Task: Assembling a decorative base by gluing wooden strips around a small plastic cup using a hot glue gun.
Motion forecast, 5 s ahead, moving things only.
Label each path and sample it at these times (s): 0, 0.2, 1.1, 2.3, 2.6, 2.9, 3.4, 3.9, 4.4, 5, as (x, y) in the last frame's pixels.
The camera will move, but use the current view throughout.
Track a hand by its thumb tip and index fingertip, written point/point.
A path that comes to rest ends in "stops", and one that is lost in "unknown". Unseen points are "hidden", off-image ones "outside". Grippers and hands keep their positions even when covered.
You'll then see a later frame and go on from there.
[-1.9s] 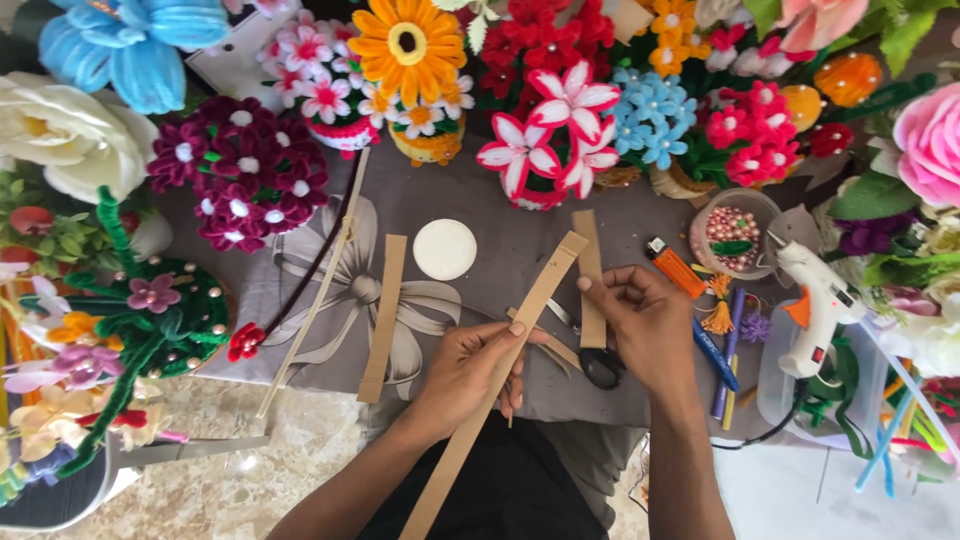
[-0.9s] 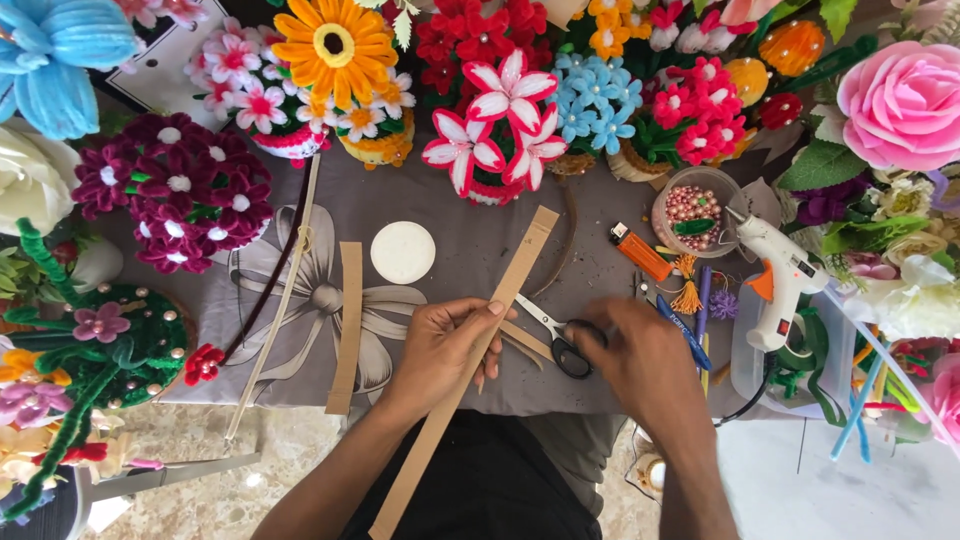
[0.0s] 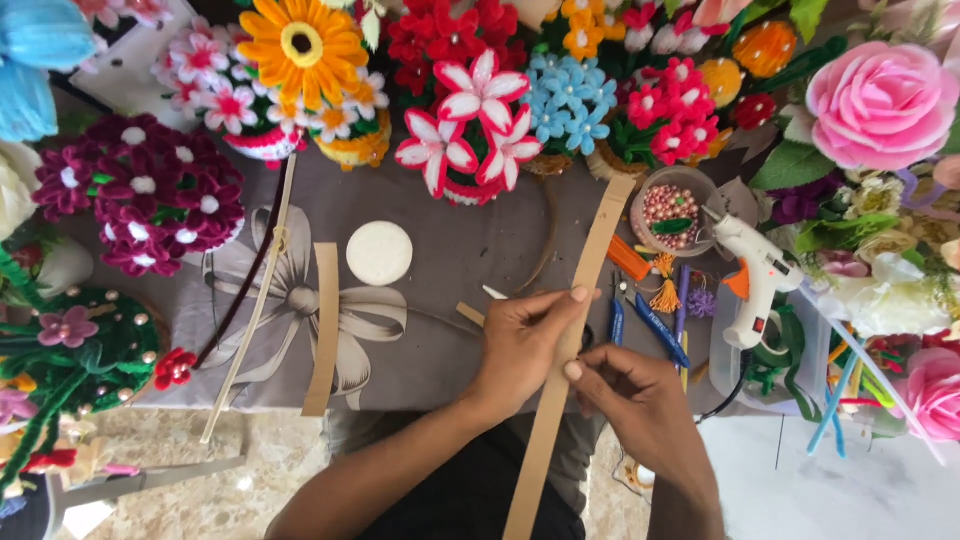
long brown strip: (564, 360) (579, 366) (488, 240) (503, 240) stops
medium brown strip: (329, 330) (329, 330) (322, 327) (478, 346) (472, 341) (466, 353) stops
small white cup: (379, 252) (379, 252) (379, 252) (379, 252) (379, 252) (379, 252) (379, 254) (360, 242) (422, 289) (430, 265)
white hot glue gun: (761, 268) (761, 268) (761, 268) (761, 268) (758, 266) (764, 275) (752, 318) (721, 329) (612, 328) (573, 304)
left hand: (585, 295)/(596, 288) (588, 314)/(601, 320) (355, 318)/(305, 287) (478, 314)/(472, 309) (464, 313)/(441, 286) (403, 294)/(353, 270) (406, 284)/(362, 225) (380, 266)/(332, 204) (440, 325)/(410, 243) (451, 299)/(400, 229)
right hand: (567, 371)/(568, 389) (578, 383)/(585, 409) (503, 258)/(517, 269) (750, 316)/(785, 326) (736, 306)/(754, 316) (748, 316)/(770, 328) (728, 360)/(746, 367) (687, 370)/(730, 372) (594, 370)/(637, 359) (551, 348)/(592, 328)

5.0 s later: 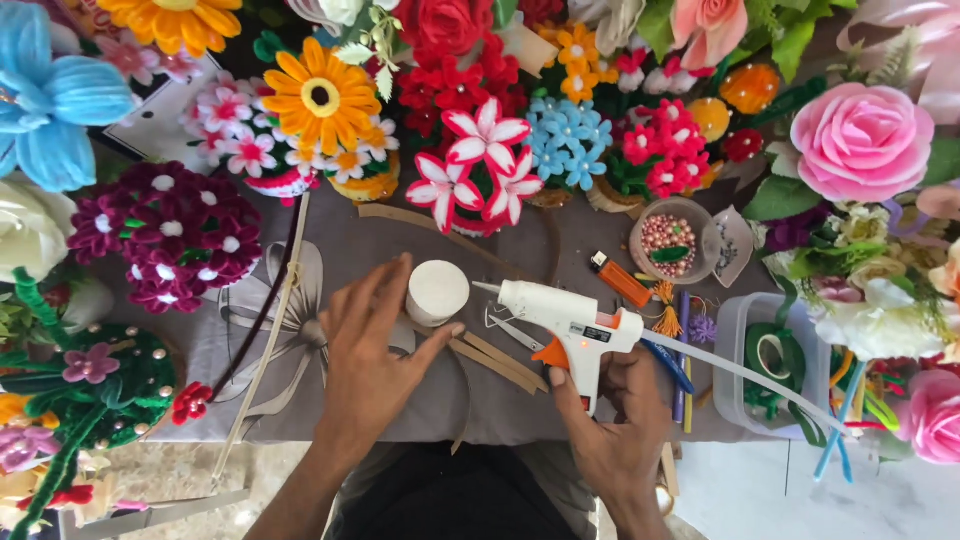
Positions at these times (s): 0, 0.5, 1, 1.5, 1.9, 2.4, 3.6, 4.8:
white hot glue gun: (576, 330) (550, 319) (579, 328) (612, 322) (626, 323) (630, 328) (631, 329) (654, 359)
left hand: (458, 326)/(409, 261) (561, 354)/(548, 388) (586, 358)/(603, 353) (610, 350)/(618, 379) (623, 353)/(618, 388) (624, 361)/(647, 358) (626, 364)/(648, 361) (654, 386)/(669, 380)
right hand: (556, 373)/(595, 353) (535, 375)/(571, 364) (642, 376)/(668, 334) (685, 377)/(684, 349) (691, 390)/(697, 363) (725, 410)/(710, 369) (692, 389)/(700, 359) (640, 388)/(630, 384)

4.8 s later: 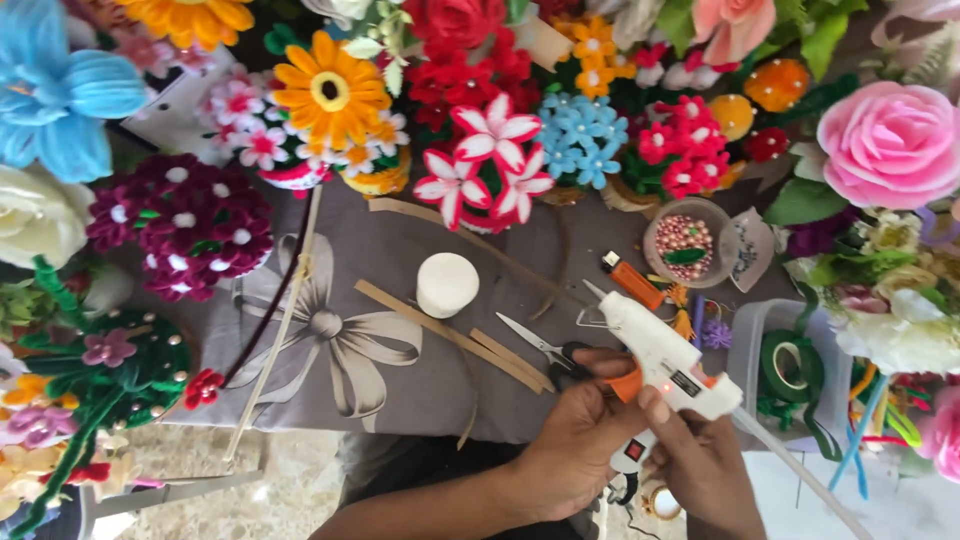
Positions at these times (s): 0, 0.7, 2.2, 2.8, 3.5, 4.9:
small white cup: (447, 285) (447, 285) (469, 290) stops
white hot glue gun: (663, 364) (625, 349) (563, 357) stops
left hand: (659, 394)/(676, 387) (471, 329)/(400, 245) (453, 260)/(472, 257) (454, 260)/(479, 247) stops
right hand: (648, 393)/(638, 389) (608, 355)/(583, 367) (538, 364)/(549, 387) (531, 363)/(548, 374) (532, 364)/(549, 375) (539, 362)/(547, 366)

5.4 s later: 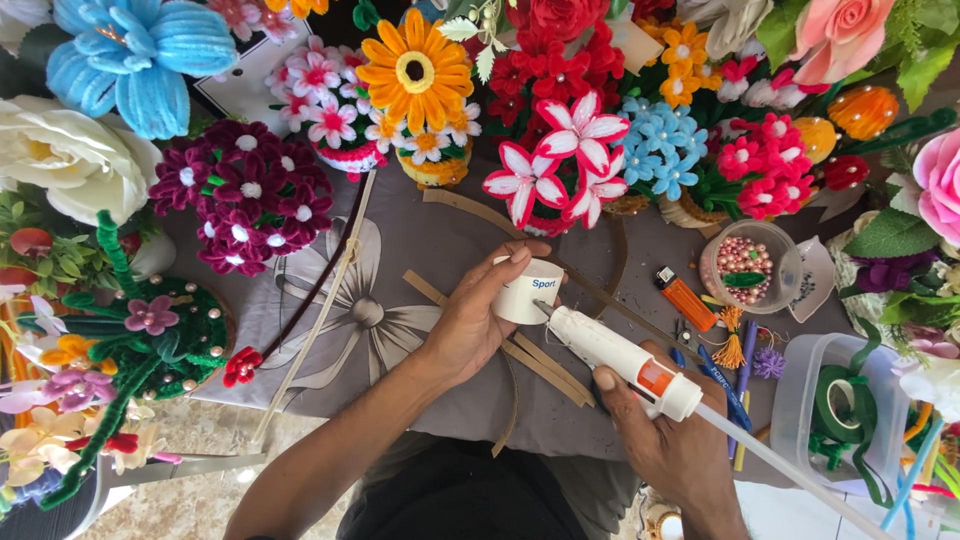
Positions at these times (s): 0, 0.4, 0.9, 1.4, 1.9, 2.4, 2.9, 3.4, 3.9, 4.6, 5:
left hand: (522, 259)/(548, 252) (522, 258)/(549, 252) (516, 258)/(547, 250) (513, 261)/(542, 251) (510, 252)/(550, 250) stops
right hand: (601, 378)/(612, 385) (606, 379)/(608, 379) (607, 379)/(606, 369) (605, 378)/(607, 374) (612, 381)/(602, 365) (610, 382)/(603, 372) (608, 382)/(609, 361) (608, 385)/(607, 365) (608, 389)/(616, 361) (609, 386)/(610, 382) (613, 389)/(612, 374)

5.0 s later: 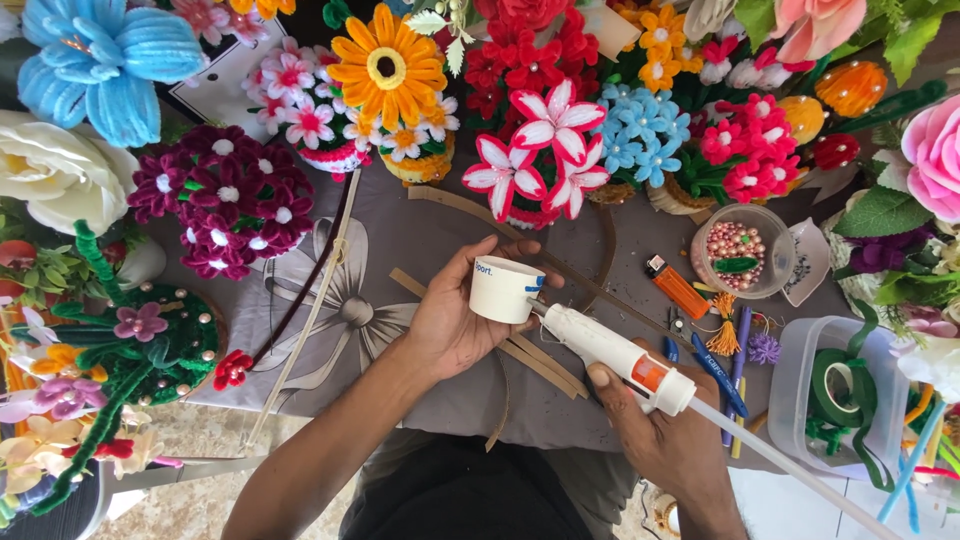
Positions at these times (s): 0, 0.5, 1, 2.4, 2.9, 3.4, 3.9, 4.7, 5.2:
white hot glue gun: (619, 363) (621, 358) (679, 363) (807, 315) (802, 309) (789, 311) (787, 315) (791, 281) (791, 278)
left hand: (493, 240)/(539, 250) (491, 238)/(537, 249) (487, 239)/(530, 248) (475, 244)/(523, 249) (478, 246)/(527, 251) (481, 245)/(523, 252) (481, 240)/(522, 248) stops
right hand: (600, 381)/(600, 366) (606, 377)/(603, 356) (667, 370)/(636, 392) (783, 308)/(750, 340) (786, 296)/(744, 333) (766, 319)/(804, 391) (766, 331)/(778, 376) (769, 290)/(781, 345) (786, 297)/(813, 314)

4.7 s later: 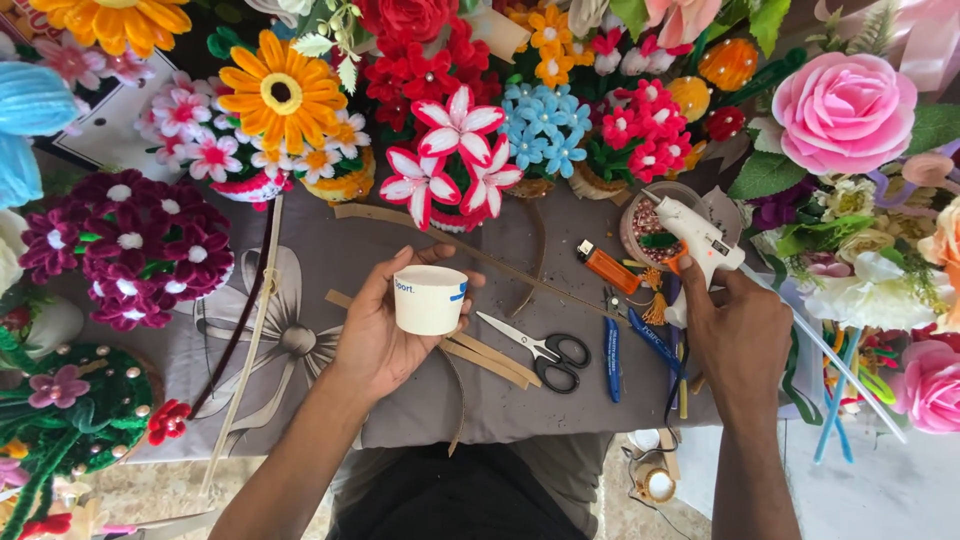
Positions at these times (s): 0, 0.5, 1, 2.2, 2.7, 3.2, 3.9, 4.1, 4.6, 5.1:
long brown strip: (494, 264) (494, 264) (494, 264) (550, 350) (549, 367) (535, 354) (607, 424) (598, 416) (594, 373) (603, 364)
small white cup: (429, 299) (422, 297) (369, 306) (349, 302) (384, 295) (387, 294) (440, 302) (471, 300) (500, 289) (499, 288)
left hand: (406, 252)/(450, 255) (399, 250)/(444, 251) (340, 258)/(390, 255) (312, 252)/(367, 253) (352, 244)/(402, 251) (355, 242)/(403, 250) (411, 250)/(456, 262) (460, 250)/(492, 264) (494, 237)/(519, 253) (494, 238)/(519, 251)
right hand: (684, 258)/(703, 308) (697, 263)/(725, 275) (665, 287)/(700, 285) (553, 362)/(563, 371) (548, 377)/(569, 361) (465, 319)/(488, 309) (564, 384)/(533, 388) (546, 368)/(532, 369) (518, 325)/(518, 342) (525, 315)/(529, 334)

